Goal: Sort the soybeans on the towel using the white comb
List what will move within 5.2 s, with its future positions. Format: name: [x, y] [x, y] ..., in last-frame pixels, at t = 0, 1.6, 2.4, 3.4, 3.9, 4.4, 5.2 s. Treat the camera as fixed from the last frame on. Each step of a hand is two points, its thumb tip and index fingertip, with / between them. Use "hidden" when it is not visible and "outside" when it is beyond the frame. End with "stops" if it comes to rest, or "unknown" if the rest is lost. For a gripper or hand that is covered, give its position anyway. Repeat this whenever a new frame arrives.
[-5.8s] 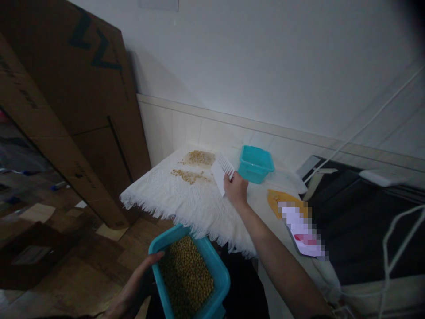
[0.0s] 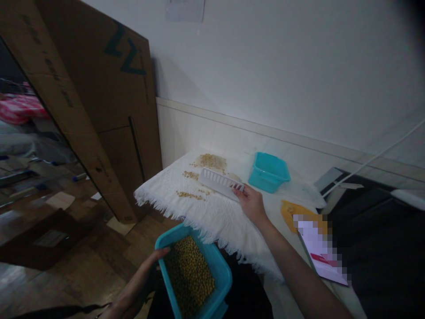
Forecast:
white plastic comb: [221, 184] [213, 191] [210, 193] [209, 191] [216, 184] [204, 179] [191, 173]
loose soybeans: [191, 186] [192, 195] stops
right hand: [233, 189]/[231, 190] [225, 196]/[224, 199] [224, 198]/[221, 200] [222, 195]/[219, 197] [225, 188]/[224, 188] [213, 181]/[211, 181] [198, 177]/[196, 176]

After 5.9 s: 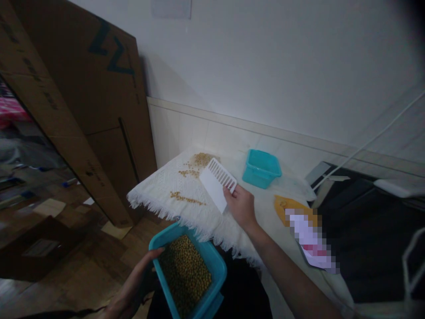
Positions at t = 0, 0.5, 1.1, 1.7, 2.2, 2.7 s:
white plastic comb: [217, 184] [220, 187] [224, 184] [240, 183] [230, 190] [240, 180]
right hand: [225, 188]/[222, 191] [225, 194]/[221, 202] [230, 188]/[226, 192] [246, 188]/[243, 191] [237, 193]/[234, 197] [246, 182]/[245, 183]

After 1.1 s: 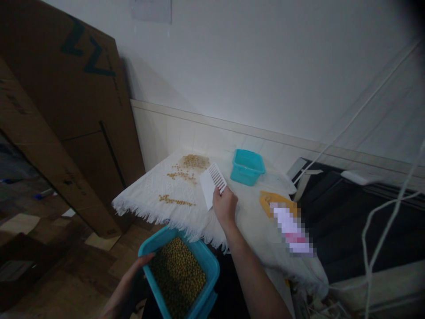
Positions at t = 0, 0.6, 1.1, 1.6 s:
white plastic comb: [212, 184] [227, 183] [218, 190] [227, 180]
right hand: [218, 188]/[214, 192] [233, 187]/[231, 190] [224, 192]/[222, 197] [233, 182]/[232, 182]

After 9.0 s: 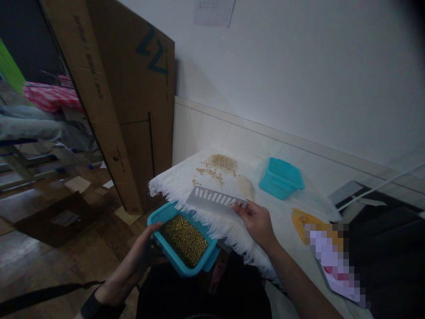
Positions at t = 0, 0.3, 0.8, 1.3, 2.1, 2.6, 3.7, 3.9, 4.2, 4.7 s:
white plastic comb: [216, 203] [239, 193] [232, 192] [226, 192] [215, 207] [227, 198] [226, 190] [224, 191] [220, 190] [222, 187]
teal plastic tub of soybeans: [183, 239] [183, 239] [183, 238] [183, 238] [182, 238] [182, 238] [180, 236] [177, 234] [175, 232] [174, 230]
left hand: [163, 221]/[167, 229] [163, 221]/[168, 229] [163, 221]/[168, 230] [162, 222]/[167, 229] [162, 221]/[166, 228] [162, 221]/[165, 229] [159, 219]/[163, 227] [157, 218]/[162, 226] [154, 217]/[158, 223] [153, 217]/[156, 223]
right hand: [232, 204]/[232, 210] [251, 196]/[249, 198] [243, 194]/[242, 196] [237, 194]/[236, 197] [232, 207]/[232, 213] [238, 202]/[235, 203] [235, 193]/[234, 192] [234, 194]/[234, 195] [229, 193]/[229, 194] [232, 190]/[232, 191]

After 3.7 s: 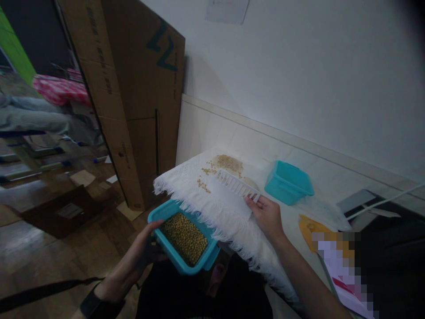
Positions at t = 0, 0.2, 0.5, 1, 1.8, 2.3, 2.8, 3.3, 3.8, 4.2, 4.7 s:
white plastic comb: [233, 192] [231, 194] [227, 193] [229, 189] [218, 194] [230, 188] [228, 190] [227, 192] [216, 189] [212, 197] [225, 184]
teal plastic tub of soybeans: [184, 237] [182, 235] [180, 232] [178, 231] [181, 235] [180, 233] [179, 232] [179, 232] [175, 229] stops
loose soybeans: [203, 185] [203, 185] [200, 187] [201, 184] [201, 184] [201, 184] [201, 184] [200, 185] [196, 193] [210, 173] [210, 173]
left hand: [164, 219]/[167, 227] [162, 217]/[166, 225] [159, 216]/[162, 222] [157, 216]/[161, 222] [160, 216]/[164, 224] [159, 216]/[164, 223] [159, 216]/[163, 223] [159, 215]/[163, 221] stops
right hand: [244, 196]/[241, 195] [242, 197]/[241, 198] [237, 196]/[236, 197] [241, 193]/[239, 194] [230, 199]/[231, 206] [241, 194]/[239, 195] [239, 193]/[238, 196] [238, 194]/[236, 195] [227, 191]/[228, 196] [227, 198]/[227, 201] [235, 186]/[234, 186]

